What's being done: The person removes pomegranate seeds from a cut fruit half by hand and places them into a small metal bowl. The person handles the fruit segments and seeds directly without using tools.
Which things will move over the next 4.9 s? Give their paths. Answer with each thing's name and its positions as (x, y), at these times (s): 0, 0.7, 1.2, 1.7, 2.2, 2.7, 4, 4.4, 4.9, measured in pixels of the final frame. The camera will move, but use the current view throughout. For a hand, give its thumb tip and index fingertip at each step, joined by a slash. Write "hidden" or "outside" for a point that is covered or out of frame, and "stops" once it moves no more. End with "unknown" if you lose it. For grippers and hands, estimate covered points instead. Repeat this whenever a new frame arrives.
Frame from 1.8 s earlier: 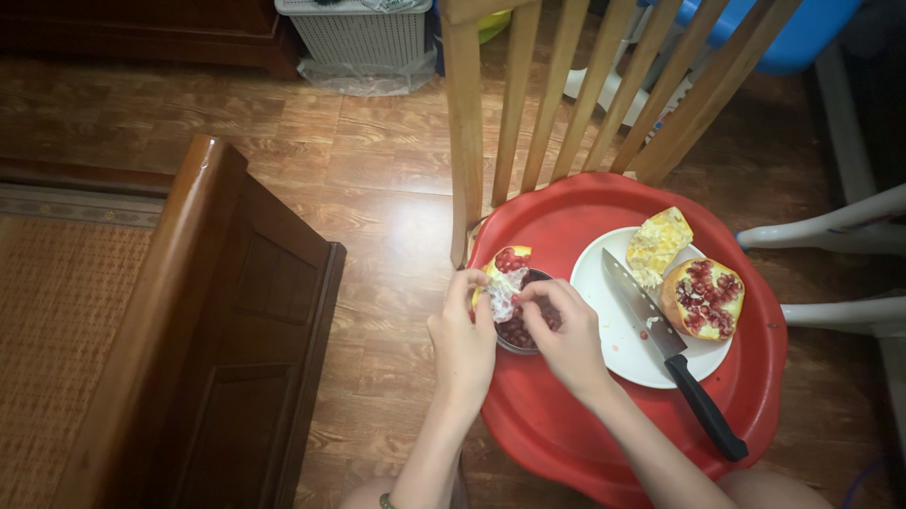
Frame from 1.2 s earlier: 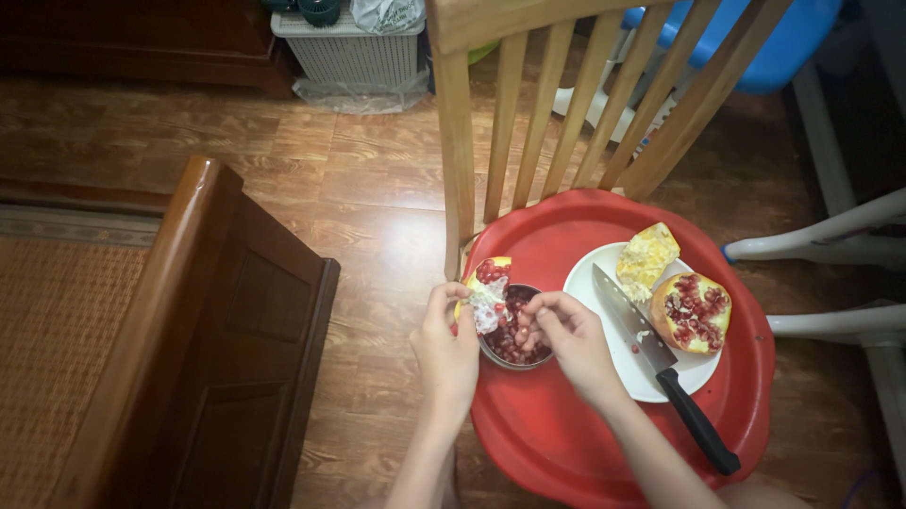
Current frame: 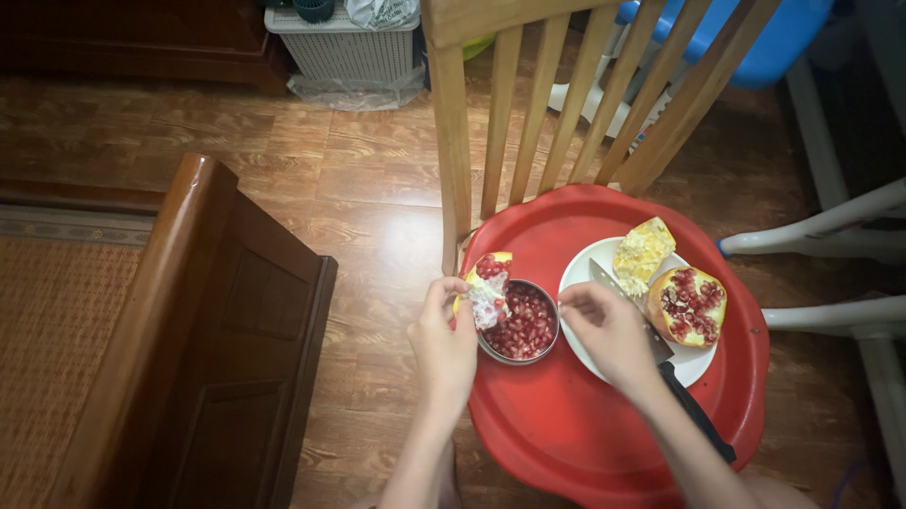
pomegranate segment with red seeds: (486, 288) (492, 294) (485, 293) (499, 299) (501, 300) (504, 304) (533, 307) (537, 304) (543, 311)
left hand: (464, 303)/(465, 289) (472, 302)/(472, 289) (466, 301)/(462, 289) (479, 306)/(478, 293) (484, 304)/(473, 298) (487, 310)/(475, 304) (517, 321)/(509, 303) (537, 333)/(530, 323) (510, 314)/(506, 313)
right hand: (563, 309)/(560, 300) (522, 333)/(504, 307) (605, 320)/(610, 294) (521, 343)/(518, 317) (512, 333)/(511, 318) (516, 319)/(518, 312) (562, 300)/(539, 284) (561, 304)/(547, 280) (570, 297)/(548, 283)

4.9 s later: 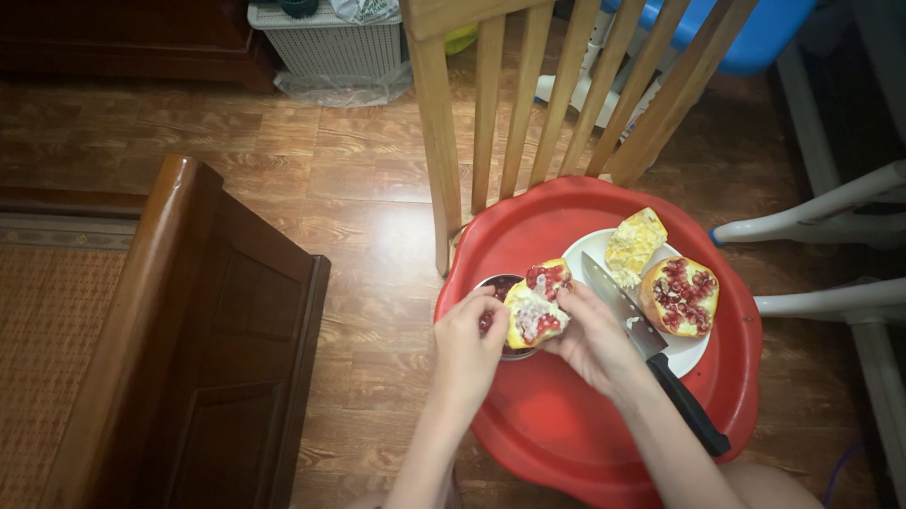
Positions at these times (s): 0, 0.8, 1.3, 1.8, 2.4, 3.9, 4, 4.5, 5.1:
pomegranate segment with red seeds: (535, 304) (532, 307) (497, 318) (493, 325) (492, 314) (473, 306) (473, 304) (483, 309) (490, 329)
left hand: (502, 308)/(498, 307) (512, 306)/(502, 293) (483, 306)/(483, 304) (480, 308)/(476, 317) (475, 300)/(471, 303) (453, 292)/(458, 289) (452, 292)/(458, 289) (465, 293)/(470, 291) (480, 310)/(484, 314)
right hand: (562, 290)/(541, 277) (558, 298)/(541, 270) (520, 319)/(511, 284) (516, 329)/(511, 298) (530, 315)/(518, 293) (526, 308)/(518, 310) (520, 314)/(512, 317) (605, 306)/(597, 299) (509, 341)/(506, 301)

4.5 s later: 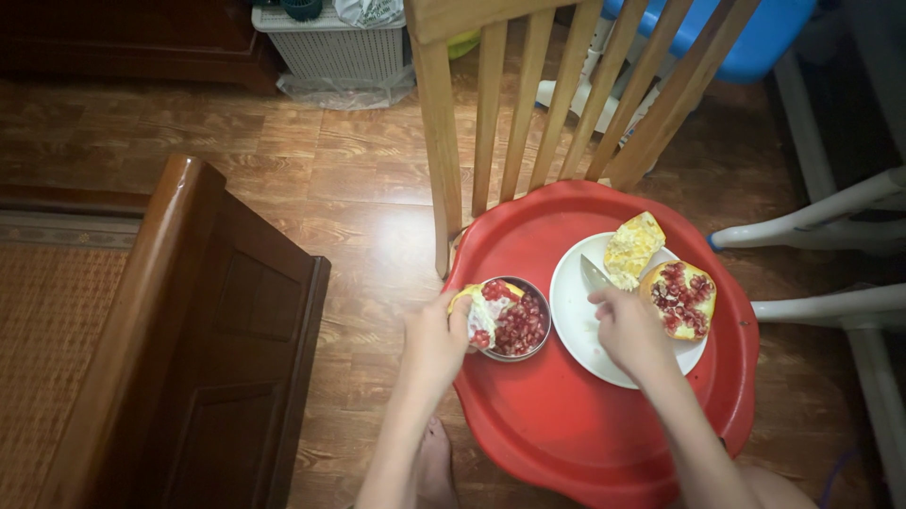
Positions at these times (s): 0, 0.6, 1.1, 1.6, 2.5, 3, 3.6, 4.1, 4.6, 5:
pomegranate segment with red seeds: (484, 310) (491, 330) (494, 326) (486, 322) (523, 311) (531, 314) (528, 310) (532, 305) (520, 281) (511, 273)
left hand: (466, 294)/(471, 292) (481, 310)/(484, 315) (482, 308)/(484, 306) (472, 304)/(476, 304) (503, 294)/(501, 297) (513, 300)/(509, 302) (505, 294)/(507, 287) (509, 291)/(509, 283) (492, 280)/(495, 271) (482, 275)/(480, 263)
right hand: (604, 308)/(596, 301) (510, 341)/(506, 302) (526, 317)/(516, 299) (592, 327)/(596, 301) (650, 338)/(650, 329) (656, 333)/(651, 316) (647, 330)/(647, 320) (630, 331)/(636, 331) (634, 331)/(638, 329) (551, 312)/(547, 303)

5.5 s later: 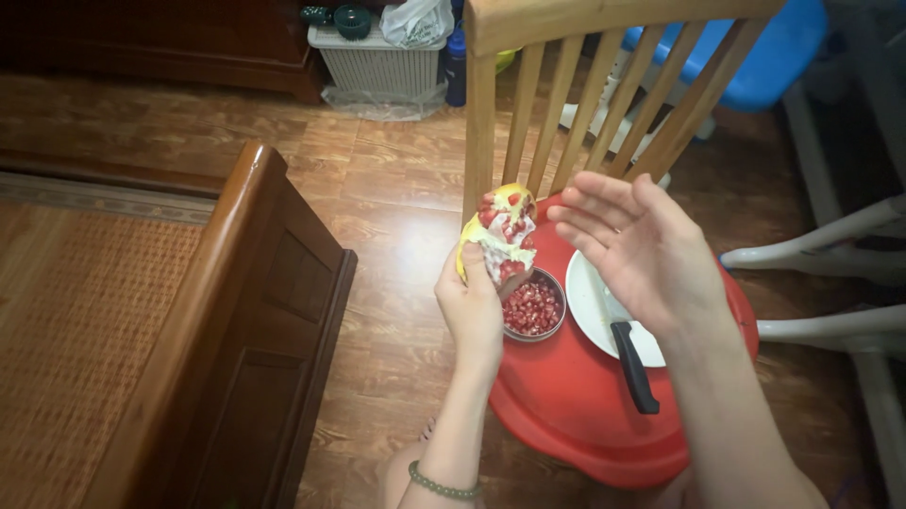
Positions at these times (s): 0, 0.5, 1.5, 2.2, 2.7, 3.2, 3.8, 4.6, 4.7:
pomegranate segment with red seeds: (500, 236) (534, 292) (516, 303) stops
left hand: (472, 246)/(493, 233) (516, 276)/(517, 267) (519, 299)/(508, 293) (513, 290)/(500, 274) (516, 294)/(516, 289) stops
right hand: (642, 184)/(587, 188) (569, 299)/(566, 265) (546, 308)/(547, 296) (549, 295)/(546, 273) (528, 315)/(527, 281) (538, 314)/(531, 281) stops

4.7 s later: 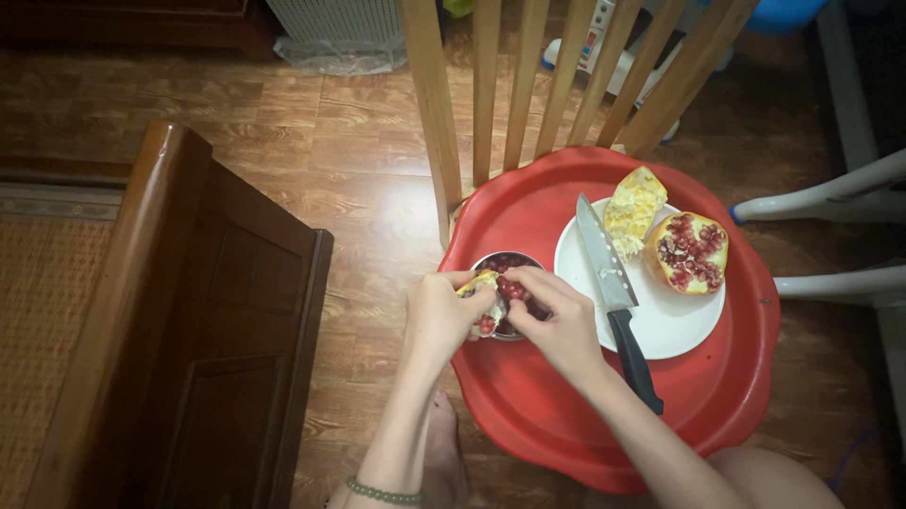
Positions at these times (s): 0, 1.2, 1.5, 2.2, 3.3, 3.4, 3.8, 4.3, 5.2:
pomegranate segment with red seeds: (490, 298) (492, 297) (491, 294) (480, 283) (508, 283) (508, 282) (503, 290) (497, 300) (489, 293)
left hand: (491, 286)/(494, 284) (486, 286)/(483, 272) (483, 282)/(480, 271) (473, 273)/(471, 260) (501, 272)/(502, 258) (500, 271)/(501, 257) (501, 284)/(498, 278) (501, 287)/(503, 286) (490, 284)/(485, 268)
right hand: (517, 303)/(513, 274) (535, 284)/(531, 279) (543, 281)/(536, 276) (587, 301)/(579, 286) (603, 339)/(601, 324) (596, 334)/(598, 328) (583, 306)/(594, 271) (514, 304)/(513, 274) (529, 298)/(520, 281)

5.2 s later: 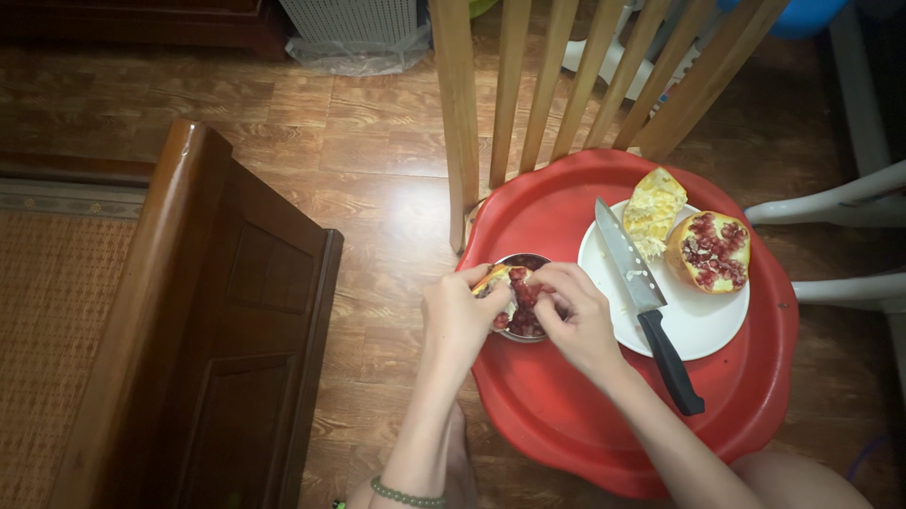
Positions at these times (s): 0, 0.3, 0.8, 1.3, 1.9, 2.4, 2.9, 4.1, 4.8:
left hand: (503, 284)/(497, 268) (496, 283)/(481, 262) (494, 282)/(475, 261) (494, 280)/(478, 260) (498, 280)/(478, 259) (500, 283)/(487, 264) (501, 283)/(482, 262) (498, 284)/(491, 266) (494, 284)/(477, 266)
right hand: (541, 298)/(532, 281) (536, 303)/(538, 289) (542, 299)/(535, 291) (548, 291)/(544, 287) (615, 293)/(616, 283) (524, 302)/(519, 278) (538, 299)/(535, 285) (526, 305)/(521, 282) (530, 307)/(539, 297)

